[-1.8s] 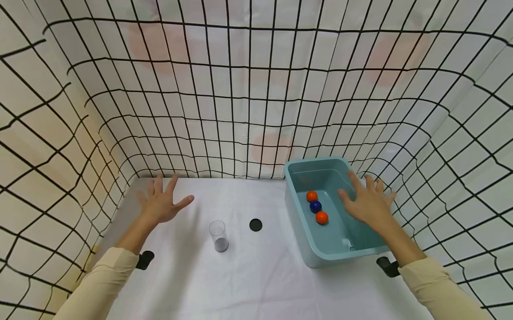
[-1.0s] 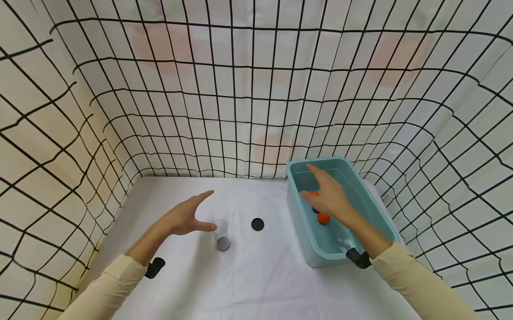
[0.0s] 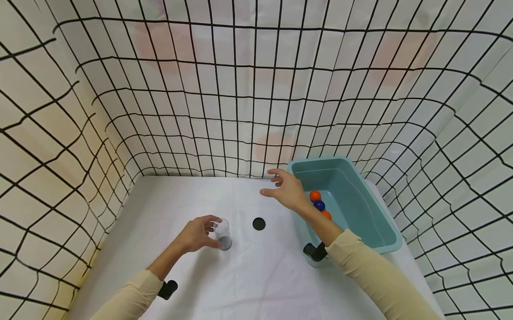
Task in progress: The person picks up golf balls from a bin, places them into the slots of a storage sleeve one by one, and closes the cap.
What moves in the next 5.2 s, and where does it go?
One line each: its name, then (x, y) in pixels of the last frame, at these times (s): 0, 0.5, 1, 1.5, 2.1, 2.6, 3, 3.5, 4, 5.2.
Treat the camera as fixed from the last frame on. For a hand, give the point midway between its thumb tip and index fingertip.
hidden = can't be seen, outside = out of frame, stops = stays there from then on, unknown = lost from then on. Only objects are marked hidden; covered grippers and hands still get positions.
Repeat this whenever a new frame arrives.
clear plastic tube sleeve: (223, 234) (224, 232) (220, 223) (217, 216) stops
left hand: (225, 234) (229, 233) (226, 222) (226, 213) stops
right hand: (268, 181) (259, 180) (257, 187) (259, 199) (261, 191) (276, 175) (302, 168) (323, 184) (331, 201) (327, 214)

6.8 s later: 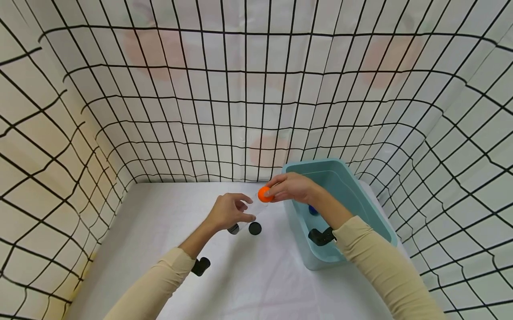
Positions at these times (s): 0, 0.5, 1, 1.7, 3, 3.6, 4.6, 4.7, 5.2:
clear plastic tube sleeve: (247, 212) (247, 213) (248, 212) (243, 213) (236, 213) (236, 212) (235, 213) (236, 213) (242, 212)
orange golf ball: (265, 194) (264, 196) (249, 210) (233, 224) (227, 223) (227, 223) (225, 224) (226, 224) (232, 223)
blue golf ball: (313, 210) (313, 210) (313, 210) (313, 210) (313, 210) (314, 209) (315, 192) (313, 187) (290, 178)
left hand: (258, 211) (259, 210) (259, 209) (254, 209) (246, 209) (246, 208) (245, 209) (245, 209) (252, 209)
right hand: (268, 191) (267, 193) (267, 192) (277, 182) (321, 195) (320, 203) (316, 189) (313, 184) (293, 176)

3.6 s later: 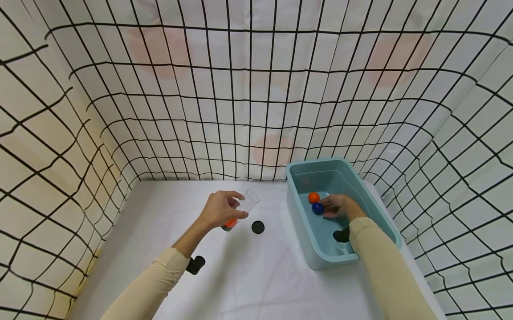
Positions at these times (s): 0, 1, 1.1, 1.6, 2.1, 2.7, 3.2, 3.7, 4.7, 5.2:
blue golf ball: (318, 209) (319, 192) (317, 187) (294, 177) (270, 192) (266, 196) (249, 211) (245, 211) (243, 212) (238, 212)
left hand: (249, 207) (248, 208) (249, 208) (255, 208) (259, 208) (260, 209) (259, 210) (255, 210) (252, 211) (248, 212)
right hand: (324, 203) (320, 189) (317, 183) (297, 176) (272, 191) (267, 195) (272, 190) (304, 174) (322, 193) (320, 195)

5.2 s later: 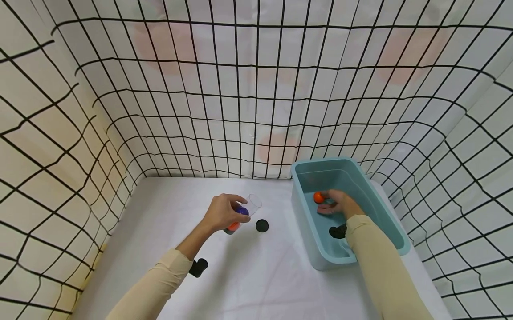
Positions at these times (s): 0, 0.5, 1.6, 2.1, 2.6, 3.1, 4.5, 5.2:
clear plastic tube sleeve: (242, 214) (241, 214) (244, 215) (247, 215) (252, 214) stops
orange golf ball: (232, 226) (231, 227) (235, 226) (237, 227) (243, 225) stops
blue golf ball: (242, 212) (241, 213) (243, 214) (246, 214) (252, 213) stops
orange golf ball: (319, 197) (320, 198) (322, 186) (321, 178) (305, 173) (287, 186) (272, 201) (262, 207)
left hand: (252, 211) (251, 212) (254, 212) (256, 212) (263, 211) stops
right hand: (325, 195) (322, 195) (324, 183) (322, 174) (308, 171) (289, 181) (273, 197) (274, 196)

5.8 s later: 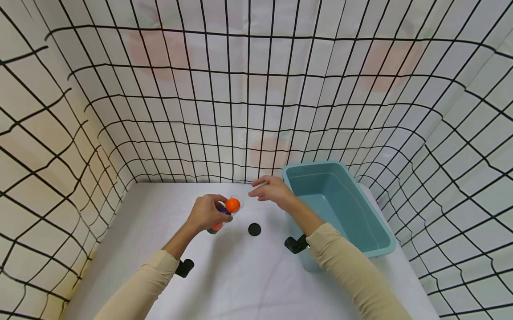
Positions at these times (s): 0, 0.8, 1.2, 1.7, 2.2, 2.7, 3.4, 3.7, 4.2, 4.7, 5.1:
clear plastic tube sleeve: (224, 214) (219, 217) (222, 220) (223, 221) (225, 223) (227, 223) (229, 226) stops
black round cap: (254, 229) (254, 229) (254, 229) (255, 230) (254, 224) (252, 206) (252, 210) (251, 211) (247, 210) stops
orange golf ball: (216, 226) (211, 230) (214, 233) (216, 235) (218, 236) (221, 237) (223, 238) stops
blue golf ball: (224, 212) (218, 215) (221, 217) (223, 219) (225, 220) (227, 222) (229, 223) stops
orange golf ball: (232, 205) (226, 208) (230, 212) (231, 213) (233, 215) (235, 216) (236, 218) stops
left hand: (235, 211) (229, 213) (232, 217) (234, 219) (236, 220) (238, 221) (239, 223) stops
right hand: (254, 190) (254, 216) (256, 227) (258, 229) (256, 225) (256, 207) (254, 209) (252, 210) (247, 212) stops

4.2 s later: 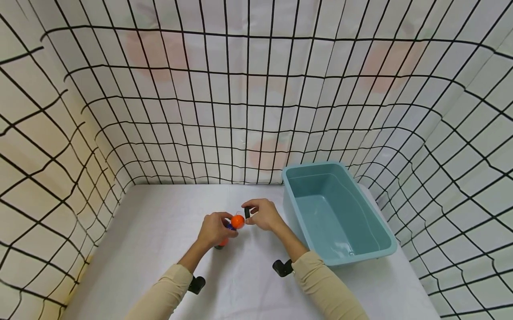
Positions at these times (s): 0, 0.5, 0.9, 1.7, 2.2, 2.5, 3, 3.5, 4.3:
black round cap: (247, 212) (245, 214) (244, 214) (243, 215) (241, 215) (239, 215) stops

